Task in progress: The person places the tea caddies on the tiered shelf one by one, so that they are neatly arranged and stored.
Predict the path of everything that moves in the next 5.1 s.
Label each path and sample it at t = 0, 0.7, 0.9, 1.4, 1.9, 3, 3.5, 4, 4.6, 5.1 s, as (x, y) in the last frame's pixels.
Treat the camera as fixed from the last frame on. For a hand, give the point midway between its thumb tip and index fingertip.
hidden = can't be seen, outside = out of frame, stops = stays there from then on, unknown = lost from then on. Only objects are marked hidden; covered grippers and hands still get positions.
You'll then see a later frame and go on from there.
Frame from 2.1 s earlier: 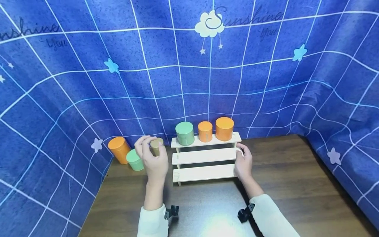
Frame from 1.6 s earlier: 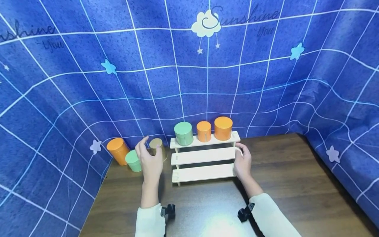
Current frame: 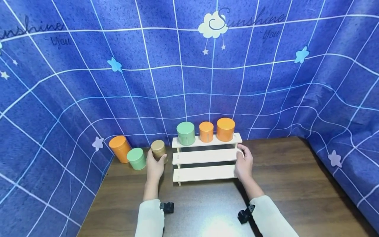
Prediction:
gold cylindrical tea caddy: (159, 150) (155, 146) (156, 145) (166, 147) (178, 151) (186, 151) stops
left hand: (155, 151) (152, 146) (152, 144) (162, 146) (175, 150) (183, 150) (182, 149) (182, 149) (181, 148) (172, 144)

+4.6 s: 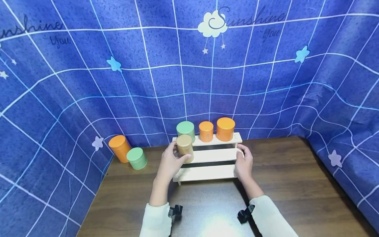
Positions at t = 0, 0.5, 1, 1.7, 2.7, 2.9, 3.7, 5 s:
short green tea caddy: (137, 159) (137, 159) (137, 159) (137, 159) (139, 158) (141, 160) (143, 158) (141, 147)
left hand: (181, 148) (172, 144) (155, 141) (137, 152) (138, 157) (139, 158) (138, 153) (136, 141)

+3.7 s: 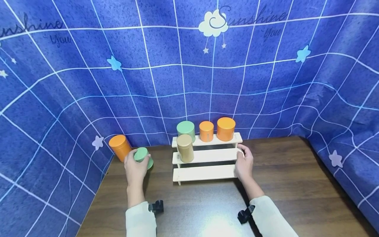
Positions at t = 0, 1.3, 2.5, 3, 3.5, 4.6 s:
short green tea caddy: (143, 158) (141, 146) (159, 143) (174, 145) (186, 147) (209, 150)
left hand: (139, 153) (136, 141) (157, 138) (173, 141) (187, 145) (209, 149)

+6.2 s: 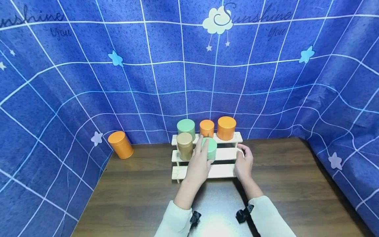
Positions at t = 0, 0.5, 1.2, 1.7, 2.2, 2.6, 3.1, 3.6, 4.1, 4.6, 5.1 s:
left hand: (206, 150) (206, 150) (209, 148) (210, 147) (208, 143) (186, 136) (167, 134) (157, 134) (146, 135) (130, 136) (118, 136)

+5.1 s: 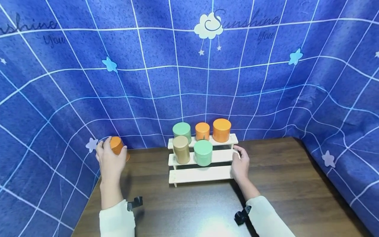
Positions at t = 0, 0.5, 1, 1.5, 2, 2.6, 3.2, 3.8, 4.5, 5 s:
tall orange tea caddy: (117, 148) (117, 148) (118, 148) (118, 149) (121, 151) (127, 151) (131, 154) (158, 157) (184, 162) (208, 164)
left hand: (113, 142) (112, 142) (115, 145) (114, 145) (114, 146) (118, 143) (125, 146) (154, 150) (181, 158) (207, 162)

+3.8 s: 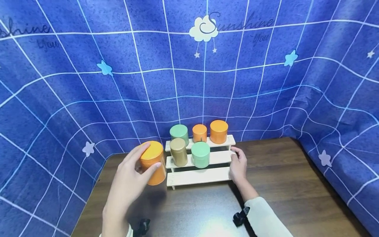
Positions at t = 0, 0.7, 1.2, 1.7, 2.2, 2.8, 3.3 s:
tall orange tea caddy: (153, 163) (180, 168) (203, 167) (220, 162) (223, 156) (222, 153) (224, 148)
left hand: (151, 153) (179, 161) (204, 165) (220, 159) (222, 152) (221, 148) (221, 144)

